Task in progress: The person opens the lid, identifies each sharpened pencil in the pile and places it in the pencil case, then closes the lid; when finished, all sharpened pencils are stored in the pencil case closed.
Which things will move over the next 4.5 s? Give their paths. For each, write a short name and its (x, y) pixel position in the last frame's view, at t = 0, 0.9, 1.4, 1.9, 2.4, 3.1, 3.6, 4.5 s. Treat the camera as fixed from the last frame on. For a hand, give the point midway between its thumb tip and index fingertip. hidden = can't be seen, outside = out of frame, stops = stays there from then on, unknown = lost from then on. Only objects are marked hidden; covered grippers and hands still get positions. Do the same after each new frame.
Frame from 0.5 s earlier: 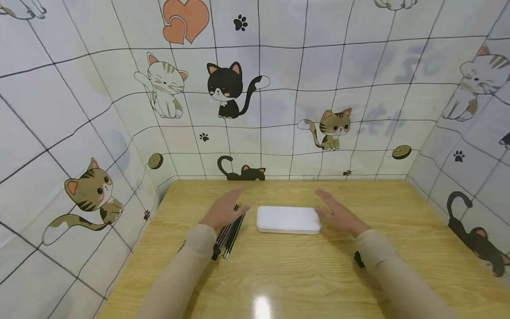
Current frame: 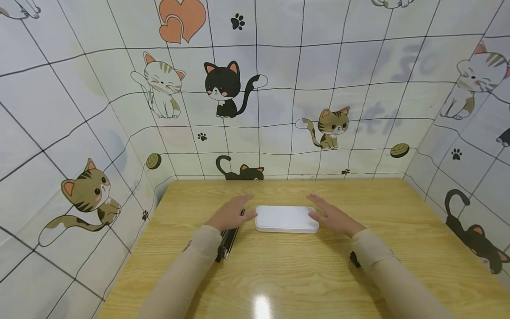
left hand: (258, 205) (264, 216) stops
right hand: (311, 204) (307, 216) (307, 219) (309, 220) (307, 220) (307, 220) stops

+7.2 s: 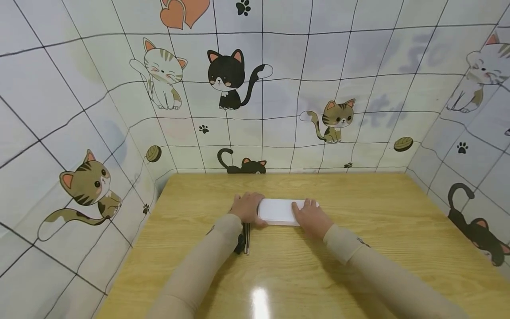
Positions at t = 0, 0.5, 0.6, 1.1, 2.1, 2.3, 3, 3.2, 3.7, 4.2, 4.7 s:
right hand: (302, 216) (301, 213) (299, 213) (296, 211) (305, 215) (306, 214) (306, 214) (307, 214) (307, 213) (307, 213) (309, 207)

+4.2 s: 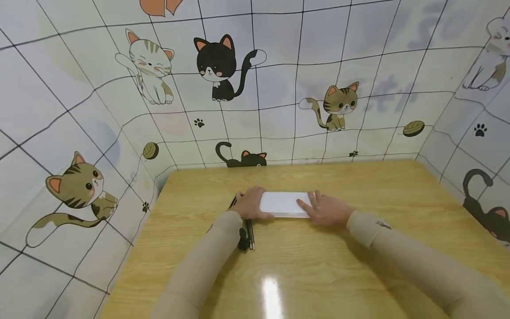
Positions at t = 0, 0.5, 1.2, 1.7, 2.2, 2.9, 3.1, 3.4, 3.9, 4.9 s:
right hand: (308, 208) (310, 201) (318, 203) (319, 194) (319, 187) (318, 177) (318, 175) (316, 171) stops

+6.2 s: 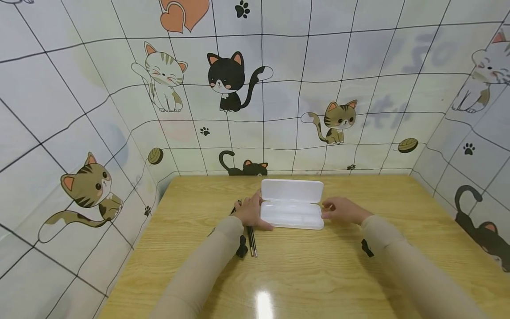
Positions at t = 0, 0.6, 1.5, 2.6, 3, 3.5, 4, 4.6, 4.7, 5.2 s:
left hand: (272, 209) (271, 207) (271, 208) (243, 200) (243, 205) (245, 207) (245, 209) (244, 209) (243, 209) (239, 209)
right hand: (324, 210) (319, 219) (316, 217) stops

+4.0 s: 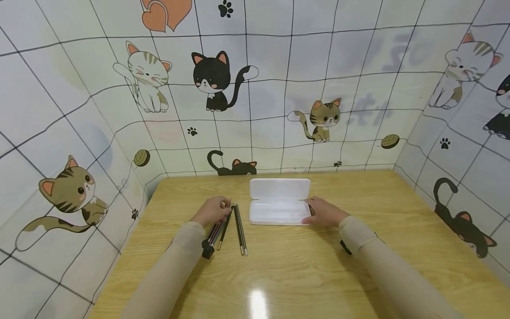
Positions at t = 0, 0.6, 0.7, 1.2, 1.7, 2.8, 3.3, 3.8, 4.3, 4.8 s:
dark sharpened pencil: (226, 228) (226, 228) (226, 228) (226, 228) (226, 228) (224, 226) (223, 224) (224, 220) (225, 215) (229, 205)
left hand: (235, 208) (233, 208) (233, 208) (228, 208) (233, 213) (232, 215) (232, 212) (232, 209) (233, 203) (236, 198)

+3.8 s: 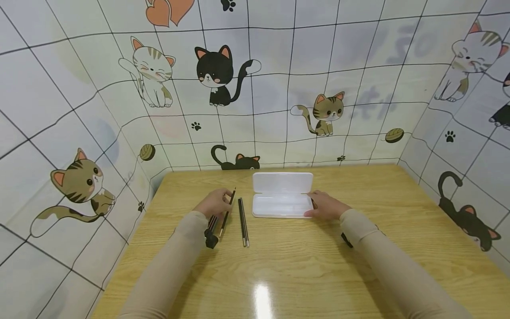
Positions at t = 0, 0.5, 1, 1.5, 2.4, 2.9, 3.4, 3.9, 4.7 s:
dark sharpened pencil: (227, 214) (228, 208) (232, 199) (237, 194) (247, 183) (254, 183) (262, 182) (265, 184) (273, 188)
left hand: (235, 202) (236, 196) (239, 192) (244, 186) (252, 177) (259, 174) (267, 176) (272, 179) (279, 186)

